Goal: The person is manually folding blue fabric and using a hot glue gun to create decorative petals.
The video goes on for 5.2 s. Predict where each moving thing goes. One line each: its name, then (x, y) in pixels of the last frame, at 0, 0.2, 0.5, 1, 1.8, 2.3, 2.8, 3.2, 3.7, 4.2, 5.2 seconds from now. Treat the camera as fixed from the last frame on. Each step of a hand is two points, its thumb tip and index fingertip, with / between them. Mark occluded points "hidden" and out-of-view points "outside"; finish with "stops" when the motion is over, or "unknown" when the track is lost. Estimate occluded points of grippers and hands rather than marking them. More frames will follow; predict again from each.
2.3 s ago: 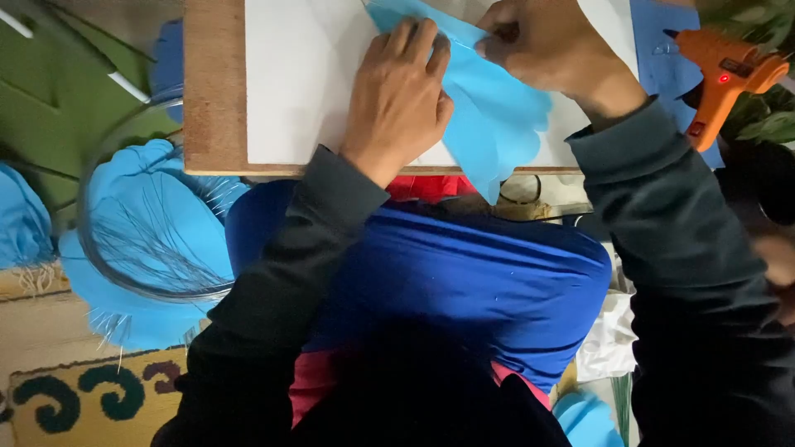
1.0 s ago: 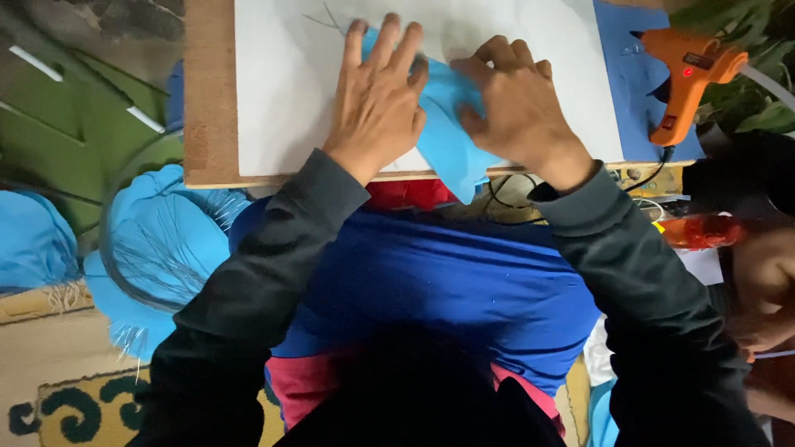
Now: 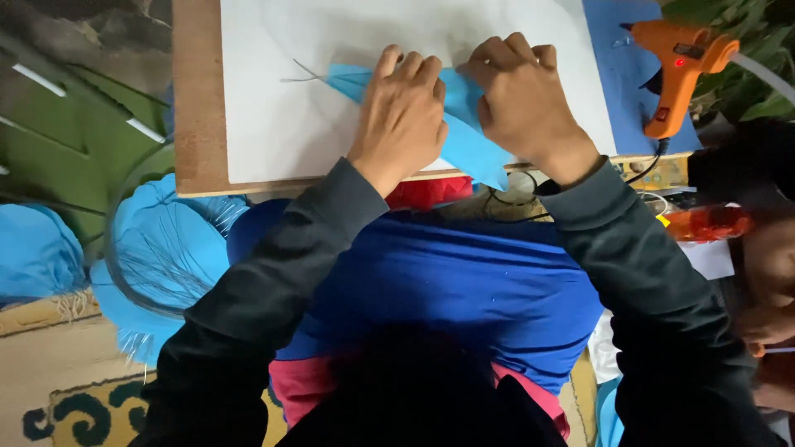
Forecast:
left hand: (440, 108)/(423, 106) (454, 109)/(443, 77) (455, 106)/(450, 81) (469, 106)/(448, 94) (467, 115)/(461, 79) (465, 111)/(462, 82) (459, 114)/(454, 88) (460, 109)/(455, 76) (460, 108)/(454, 75) (457, 109)/(451, 86) (405, 86)/(417, 59)
right hand: (492, 97)/(465, 72) (493, 101)/(464, 72) (507, 96)/(466, 75) (516, 83)/(484, 62) (520, 88)/(487, 61) (541, 103)/(497, 72) (512, 90)/(475, 68) (536, 92)/(495, 52) (527, 93)/(493, 72) (501, 90)/(470, 67) (505, 87)/(457, 59)

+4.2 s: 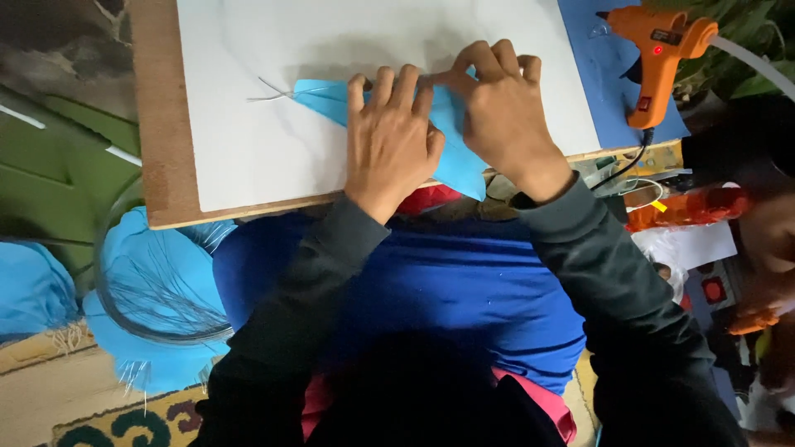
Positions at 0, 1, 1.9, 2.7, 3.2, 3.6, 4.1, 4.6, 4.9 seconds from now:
light blue fabric petal with wires: (416, 120) (405, 116) (391, 122) (407, 119) (414, 120) (412, 118) stops
left hand: (426, 121)/(417, 98) (369, 102)/(380, 72) (364, 116)/(368, 103) (387, 117)/(405, 77) (397, 120)/(404, 87) (404, 108)/(400, 89) (394, 117)/(387, 98) (394, 120)/(381, 99) (392, 123)/(377, 100)
right hand: (471, 96)/(437, 75) (473, 93)/(422, 69) (433, 104)/(394, 85) (443, 113)/(419, 74) (445, 116)/(432, 76) (448, 114)/(431, 72) (445, 110)/(448, 72) (449, 110)/(455, 75) (445, 108)/(459, 76)

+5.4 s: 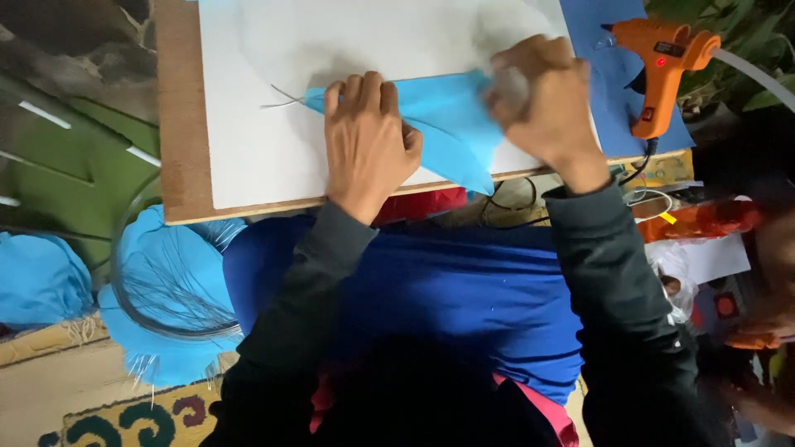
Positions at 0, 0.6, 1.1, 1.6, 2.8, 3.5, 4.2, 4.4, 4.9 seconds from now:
light blue fabric petal with wires: (422, 118) (423, 126) (423, 126) (429, 126) (384, 86) (426, 66) (426, 61) (425, 62) (414, 59)
left hand: (397, 125)/(384, 112) (402, 124)/(410, 98) (403, 119)/(392, 107) (417, 83)/(413, 73) (417, 178)/(401, 144) (388, 105)/(388, 91) (380, 98)/(391, 71) (383, 98)/(386, 67) (398, 118)/(386, 74)
right hand: (494, 95)/(495, 70) (458, 115)/(421, 84) (453, 112)/(427, 87) (570, 230)/(556, 206) (524, 164)/(512, 144) (506, 161)/(480, 139) (431, 143)/(413, 121) (431, 145)/(414, 123) (561, 134)/(550, 103)

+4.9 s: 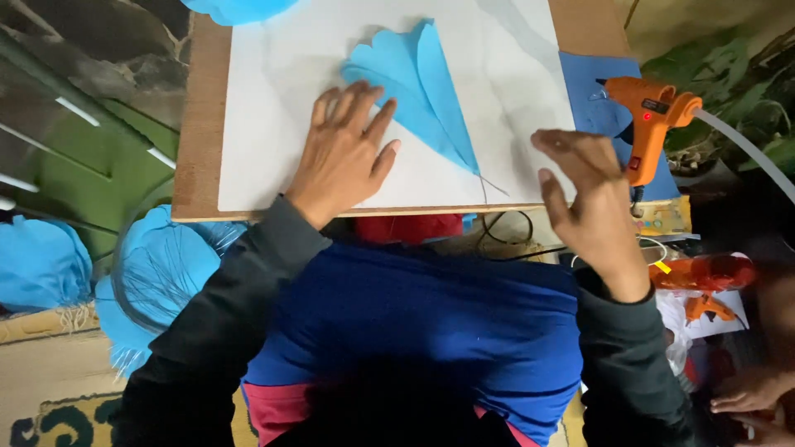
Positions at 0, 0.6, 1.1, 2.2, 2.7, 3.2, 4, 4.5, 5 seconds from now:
light blue fabric petal with wires: (416, 91) (415, 90) (413, 97) (446, 99) stops
left hand: (397, 142)/(390, 101) (400, 124)/(433, 101) (385, 131)/(399, 137) (421, 192)/(425, 198) (410, 200)/(427, 200) (424, 217)/(428, 212) (419, 222)/(415, 222) (405, 220)/(402, 218) (397, 217)/(395, 217)
right hand: (546, 170)/(536, 140) (449, 184)/(449, 158) (449, 203)/(429, 179) (447, 168)/(432, 151) (427, 134)/(427, 138) (417, 138)/(421, 139) (425, 132)/(419, 139) (421, 133)/(417, 128) (420, 132)/(416, 135)

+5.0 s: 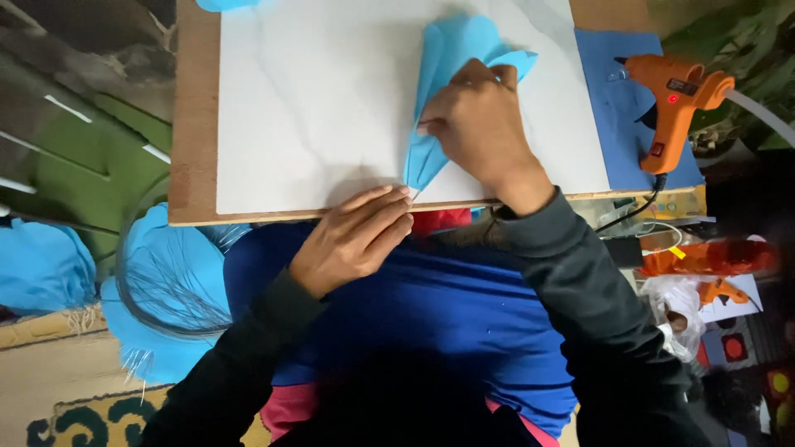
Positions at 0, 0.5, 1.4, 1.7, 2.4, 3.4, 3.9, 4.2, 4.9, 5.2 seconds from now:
light blue fabric petal with wires: (452, 84) (425, 118) (448, 174) (447, 178) (457, 185) (441, 201) (484, 186) stops
large orange hot glue gun: (674, 94) (674, 94) (674, 94) (674, 94) (679, 93) (735, 107) outside outside outside outside
dark blue rectangular sheet: (634, 110) (634, 110) (634, 110) (634, 110) (634, 110) (634, 110) (526, 130) (577, 141) (634, 147) (662, 134)
left hand: (408, 219)/(406, 219) (269, 160)/(280, 162) (416, 163)/(406, 131) (419, 168)/(414, 125) (427, 164)/(420, 112) (434, 136)/(428, 111) (475, 52)/(452, 16) (539, 34)/(523, 27) (611, 175)/(608, 105) (624, 145)/(644, 64)
right hand: (428, 124)/(424, 127) (462, 108)/(440, 67) (491, 139)/(485, 137) (523, 204)/(528, 198) (646, 112)/(681, 103) (695, 115)/(682, 119) (774, 235)/(775, 207) outside (786, 300)/(792, 281) outside

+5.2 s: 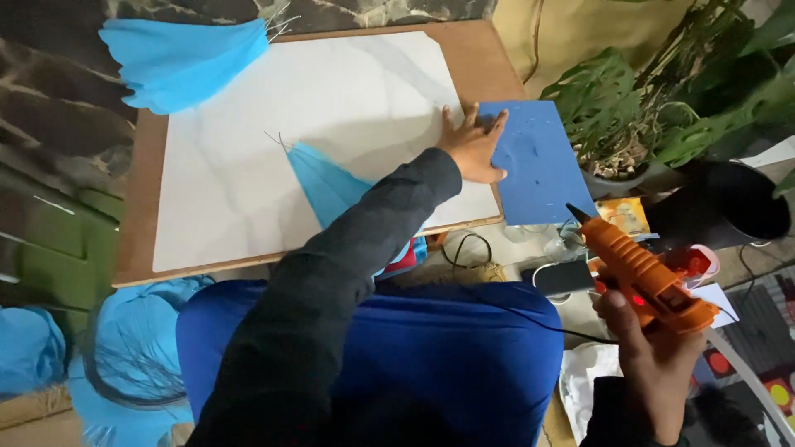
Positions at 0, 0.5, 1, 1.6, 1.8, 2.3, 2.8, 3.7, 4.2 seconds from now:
light blue fabric petal with wires: (335, 196) (335, 196) (344, 216) (338, 211) (340, 212) (339, 210) (338, 209) (336, 211) (330, 212)
large orange hot glue gun: (640, 279) (542, 270) (329, 243) (258, 192) (242, 164) (234, 151) (187, 152) (212, 154) (237, 147)
dark blue rectangular sheet: (533, 161) (512, 154) stops
left hand: (505, 174)/(505, 110) (302, 139)/(302, 119) (277, 180)/(276, 155) (276, 178)/(274, 157) (279, 179)/(273, 157) (278, 178)/(272, 160) (277, 177)/(271, 161) (269, 176)/(257, 152) (260, 173)/(253, 152)
right hand: (610, 291)/(628, 264) (556, 277)/(596, 253) (409, 241)/(419, 229) (339, 195)/(360, 218) (307, 174)/(323, 157) (303, 156)/(327, 180) (275, 146)/(266, 122) (287, 154)/(286, 126) (298, 148)/(318, 149)

